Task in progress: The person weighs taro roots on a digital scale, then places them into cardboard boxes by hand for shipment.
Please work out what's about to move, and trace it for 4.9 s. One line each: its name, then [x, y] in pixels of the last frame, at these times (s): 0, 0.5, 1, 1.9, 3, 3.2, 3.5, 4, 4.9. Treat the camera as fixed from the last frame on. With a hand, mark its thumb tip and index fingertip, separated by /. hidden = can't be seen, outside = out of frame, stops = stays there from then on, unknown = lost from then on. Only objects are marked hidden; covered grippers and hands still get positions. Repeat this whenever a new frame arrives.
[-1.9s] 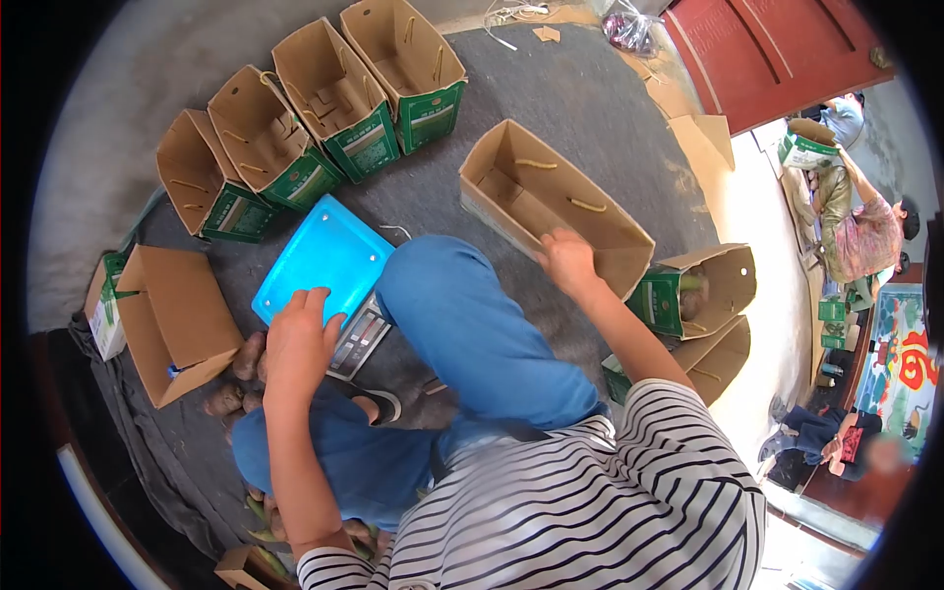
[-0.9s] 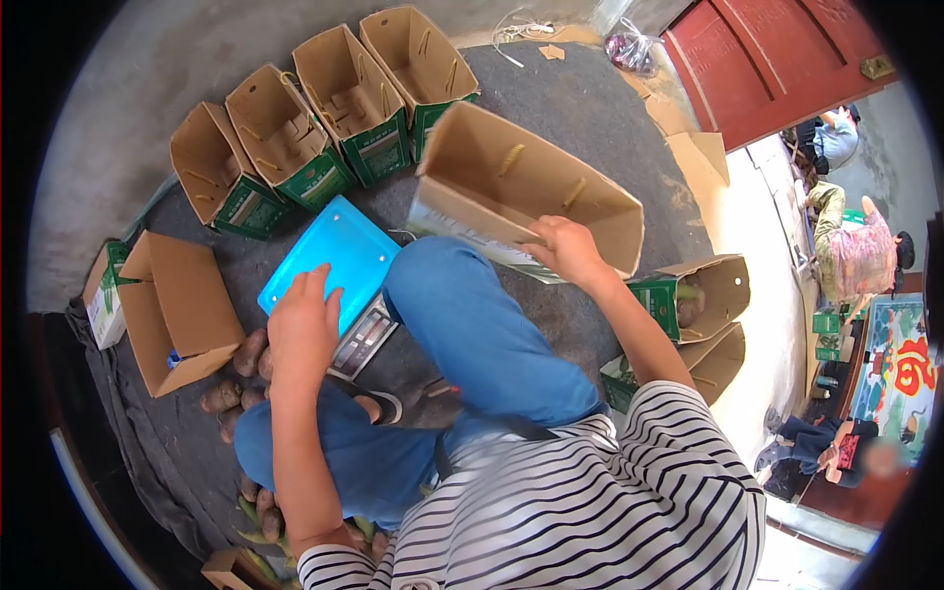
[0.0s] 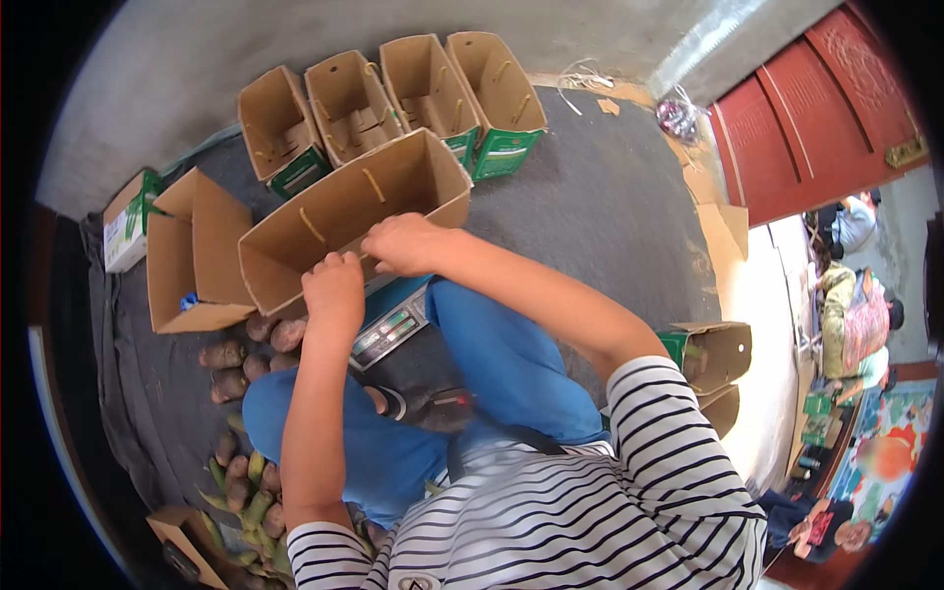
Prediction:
open cardboard box with yellow handles: [354, 218] [364, 216] [362, 226] [340, 232] stops
long green root: hidden hidden hidden hidden hidden hidden hidden [326, 472] [339, 419]
long yellowish-brown root: hidden hidden hidden hidden hidden hidden hidden [278, 575] [376, 567]
left hand: [347, 277]/[346, 270] [343, 281]/[342, 273] [367, 278]/[359, 258] [367, 486]/[351, 479] [373, 562]/[357, 562] [375, 565]/[357, 562] [388, 562]/[373, 558] [322, 474]/[301, 471] [393, 557]/[388, 577]
right hand: [383, 272]/[378, 254] [388, 255]/[382, 248] [383, 262]/[389, 254] [350, 268]/[336, 252] [270, 431]/[258, 425] stops

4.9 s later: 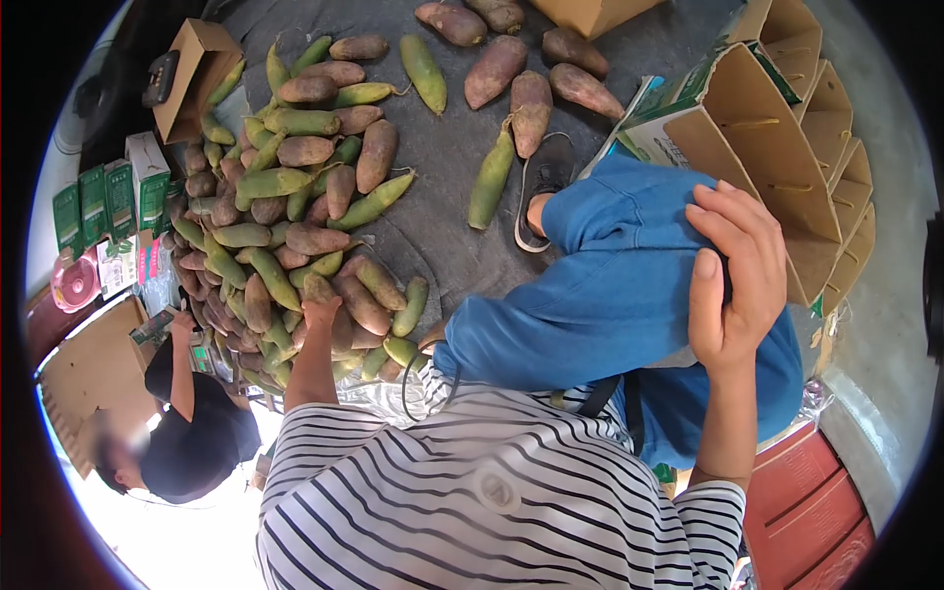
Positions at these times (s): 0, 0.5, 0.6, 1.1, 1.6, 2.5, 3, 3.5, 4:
long yellowish-brown root: [319, 295] [365, 208] [395, 183] [470, 139] stops
plump reddish-brown root: [361, 304] [388, 263] [412, 248] [466, 217] stops
small tan root: [379, 282] [379, 282] [379, 282] [379, 282] [446, 239] hidden hidden hidden hidden
short green root: [410, 305] [410, 305] [410, 305] [410, 305] [410, 305] [410, 305] [414, 295] [531, 116] hidden
left hand: [337, 298]/[305, 302] [377, 225]/[351, 193] [408, 199]/[385, 160] [446, 251]/[419, 245] [445, 226]/[416, 219] [456, 193]/[443, 171] [426, 302]/[404, 284] [523, 131]/[475, 86] [621, 171]/[607, 134]
right hand: [703, 251]/[700, 215] [703, 250]/[701, 213] [702, 250]/[698, 215] [709, 253]/[705, 214] [781, 261]/[793, 228] [764, 256]/[764, 239] stops

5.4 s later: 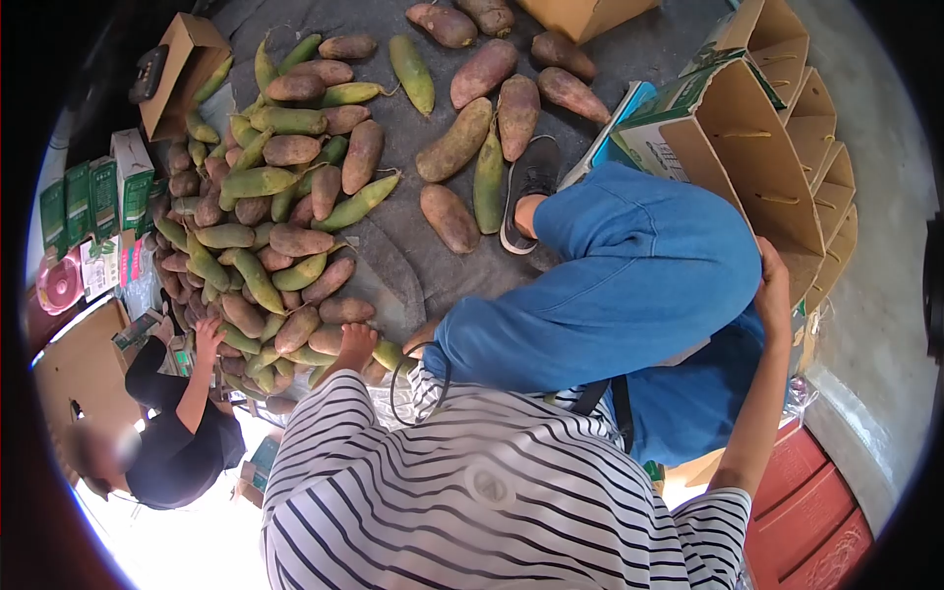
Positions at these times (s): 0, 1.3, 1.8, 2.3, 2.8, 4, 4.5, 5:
open cardboard box with yellow handles: [726, 155] [766, 202] [735, 166] [724, 157] [727, 152] [740, 162] [731, 151] [739, 160]
brown oval root: [333, 339] [892, 209] hidden hidden hidden hidden hidden hidden
oblong reddish-brown root: [361, 156] [361, 156] [361, 156] [361, 156] [361, 156] [361, 156] [382, 145] [406, 151]
left hand: [370, 341]/[369, 335] [770, 169]/[762, 69] [482, 171]/[466, 147] [331, 198]/[305, 189] [342, 193]/[316, 202] [441, 158]/[420, 151] [400, 147]/[389, 161] [396, 157]/[402, 164]

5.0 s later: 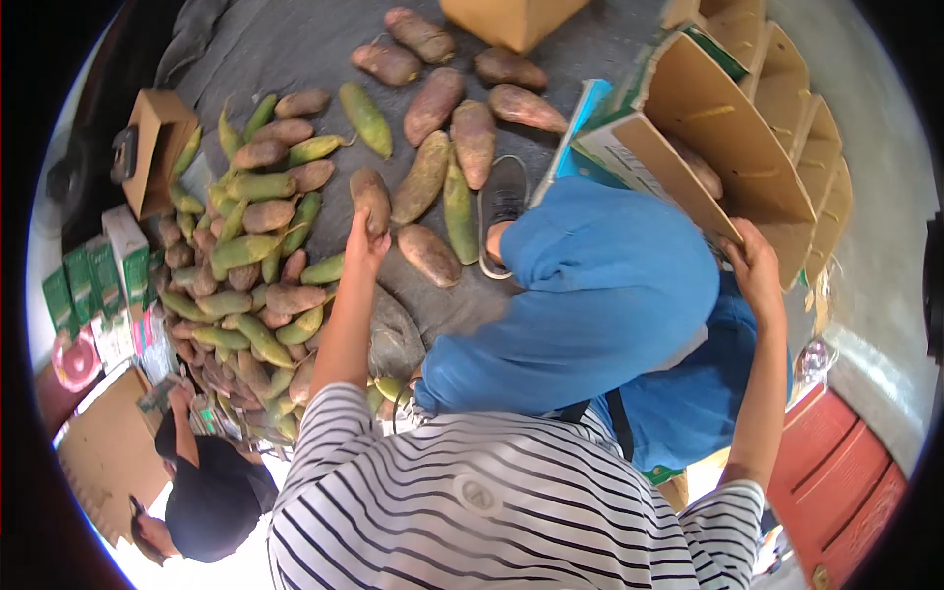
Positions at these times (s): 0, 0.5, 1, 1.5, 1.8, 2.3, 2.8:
open cardboard box with yellow handles: [701, 147] [751, 187] [714, 159] [702, 148] [711, 149] [737, 177] [759, 188]
plump reddish-brown root: [429, 255] [429, 255] [429, 255] [430, 255] [429, 254] [577, 127] [851, 271]
oblong reddish-brown root: [370, 202] [858, 213] hidden hidden hidden hidden hidden
left hand: [364, 207]/[372, 211] [718, 173]/[691, 67] [441, 236]/[426, 220] [422, 241]/[389, 250] [436, 242]/[416, 257] [584, 171]/[525, 86] [816, 286]/[851, 247]

